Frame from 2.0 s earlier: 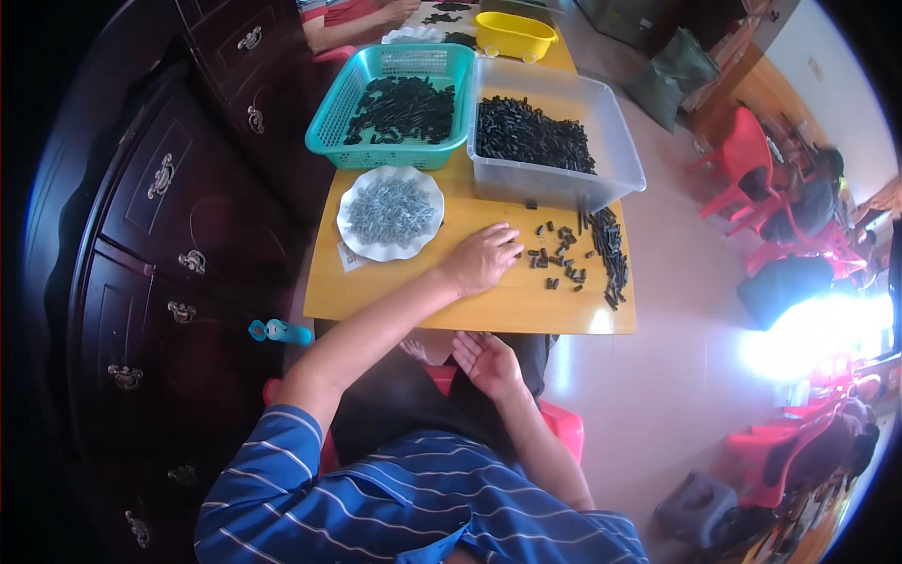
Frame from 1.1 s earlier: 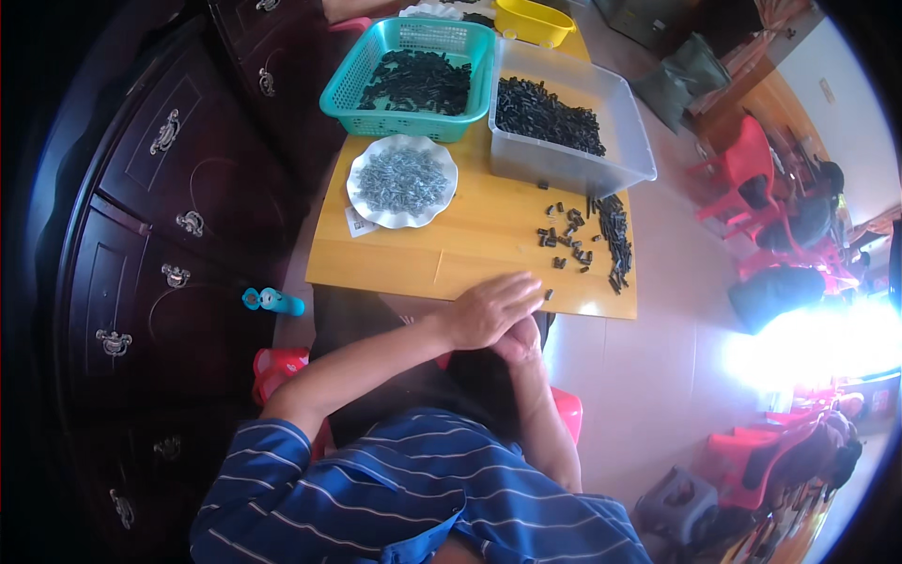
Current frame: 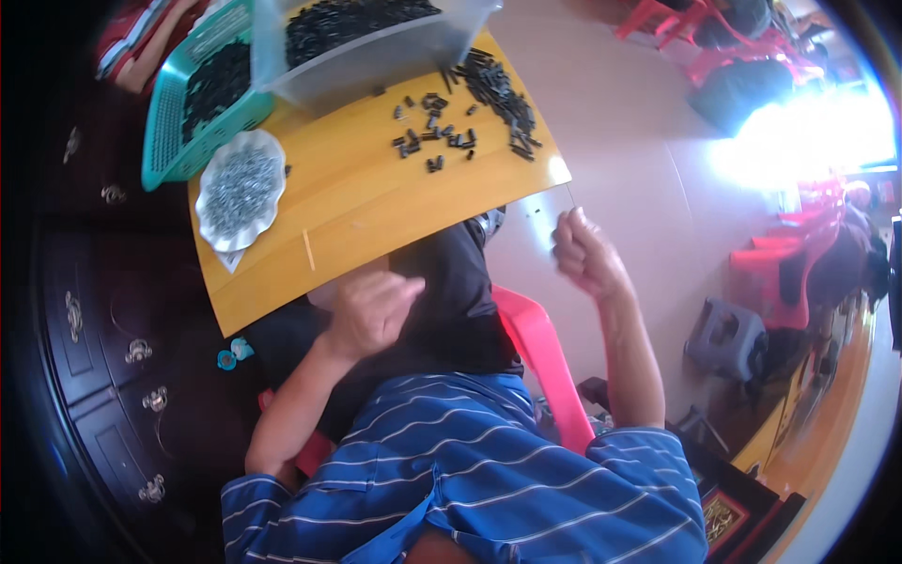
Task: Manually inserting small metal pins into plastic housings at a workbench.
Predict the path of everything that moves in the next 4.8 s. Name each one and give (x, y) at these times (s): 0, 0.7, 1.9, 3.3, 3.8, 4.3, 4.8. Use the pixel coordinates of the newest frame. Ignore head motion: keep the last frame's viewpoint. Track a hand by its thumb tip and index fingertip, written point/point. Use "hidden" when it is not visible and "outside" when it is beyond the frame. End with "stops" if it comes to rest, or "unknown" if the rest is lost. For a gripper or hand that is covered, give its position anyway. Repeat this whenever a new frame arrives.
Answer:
white scalloped plate of metal pins: (241, 190) (241, 190) (241, 190) (232, 237) stops
small black plastic housing: (537, 211) (526, 237) hidden hidden hidden hidden hidden
left hand: (410, 293)/(416, 286) (415, 325)/(419, 322) (397, 325)/(395, 320) (241, 298)/(232, 294) stops
right hand: (573, 209)/(568, 237) (523, 234)/(530, 244) (607, 222)/(600, 228) (292, 159)/(303, 141) (296, 167)/(303, 156) (310, 162)/(315, 153) (300, 155)/(305, 146)

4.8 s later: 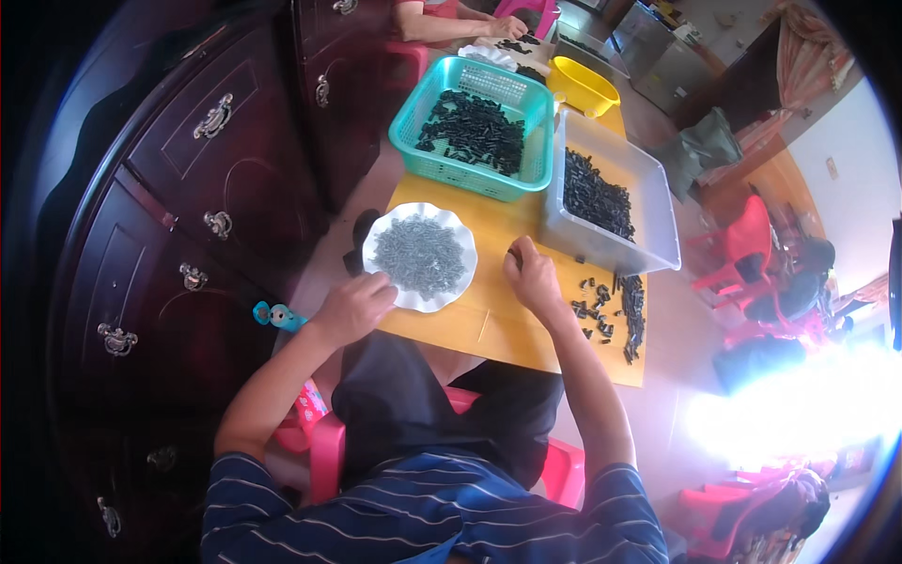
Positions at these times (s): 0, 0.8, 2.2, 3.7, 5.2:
white scalloped plate of metal pins: (419, 255) (419, 256) (420, 260) (461, 244) (461, 244)
left hand: (389, 304)/(388, 299) (386, 308)/(392, 295) (378, 311)/(385, 301) (247, 401)/(252, 416) (359, 312)/(360, 313)
right hand: (511, 255)/(517, 252) (697, 149)/(700, 150) (469, 272)/(474, 266) (557, 279)/(557, 272) (533, 328)/(530, 324)

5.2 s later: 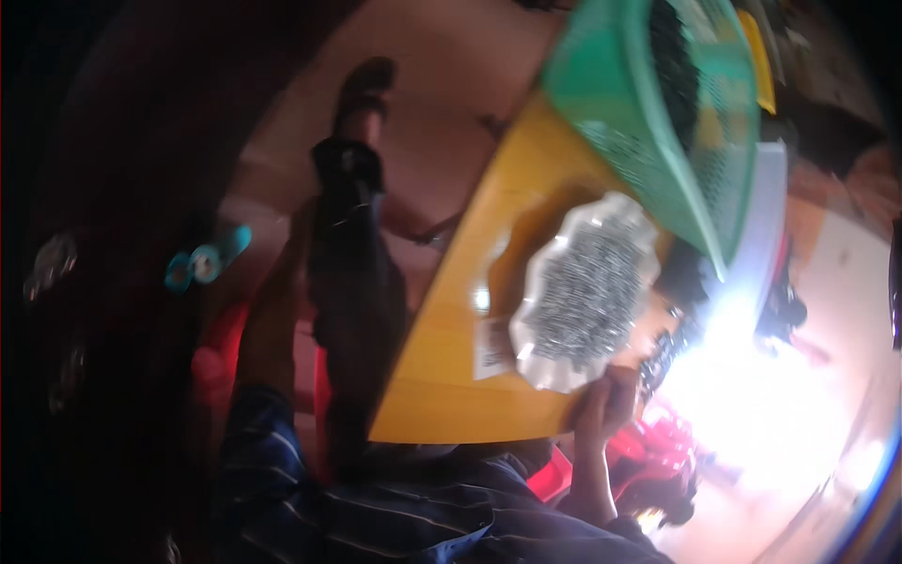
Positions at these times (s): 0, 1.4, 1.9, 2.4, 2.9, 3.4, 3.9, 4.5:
left hand: (319, 208)/(320, 206) (699, 450)/(709, 441) (715, 406)/(721, 407) (749, 404)/(766, 393) outside outside outside outside
right hand: (600, 377)/(600, 371) outside unknown

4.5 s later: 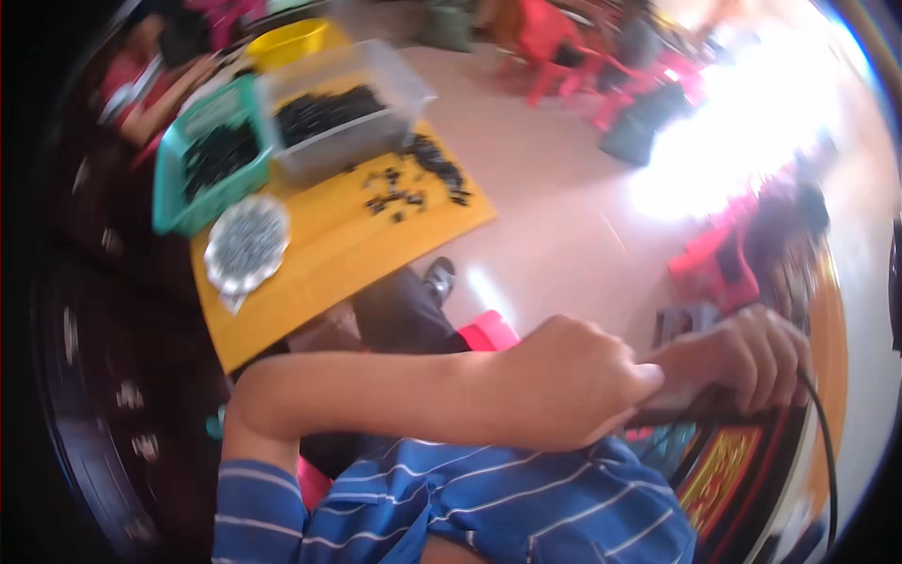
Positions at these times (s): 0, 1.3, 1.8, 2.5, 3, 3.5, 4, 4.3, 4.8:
handful of black plastic housings: hidden hidden hidden hidden hidden hidden (371, 143) (363, 132) (352, 102)
left hand: (628, 409)/(624, 390) (393, 371)/(390, 364) (403, 373)/(400, 365) (399, 374)/(395, 365) (400, 376)/(396, 368) (399, 376)/(393, 367) (399, 377)/(393, 367) (399, 377)/(394, 367) (400, 367)/(398, 355)
right hand: (802, 390)/(801, 391) (347, 111)/(337, 108) (371, 139)/(374, 128) (336, 108)/(329, 107) (355, 145)/(356, 140) (330, 153)/(339, 145) (354, 163)/(357, 167) (350, 146)/(350, 147) (352, 115)/(351, 114)

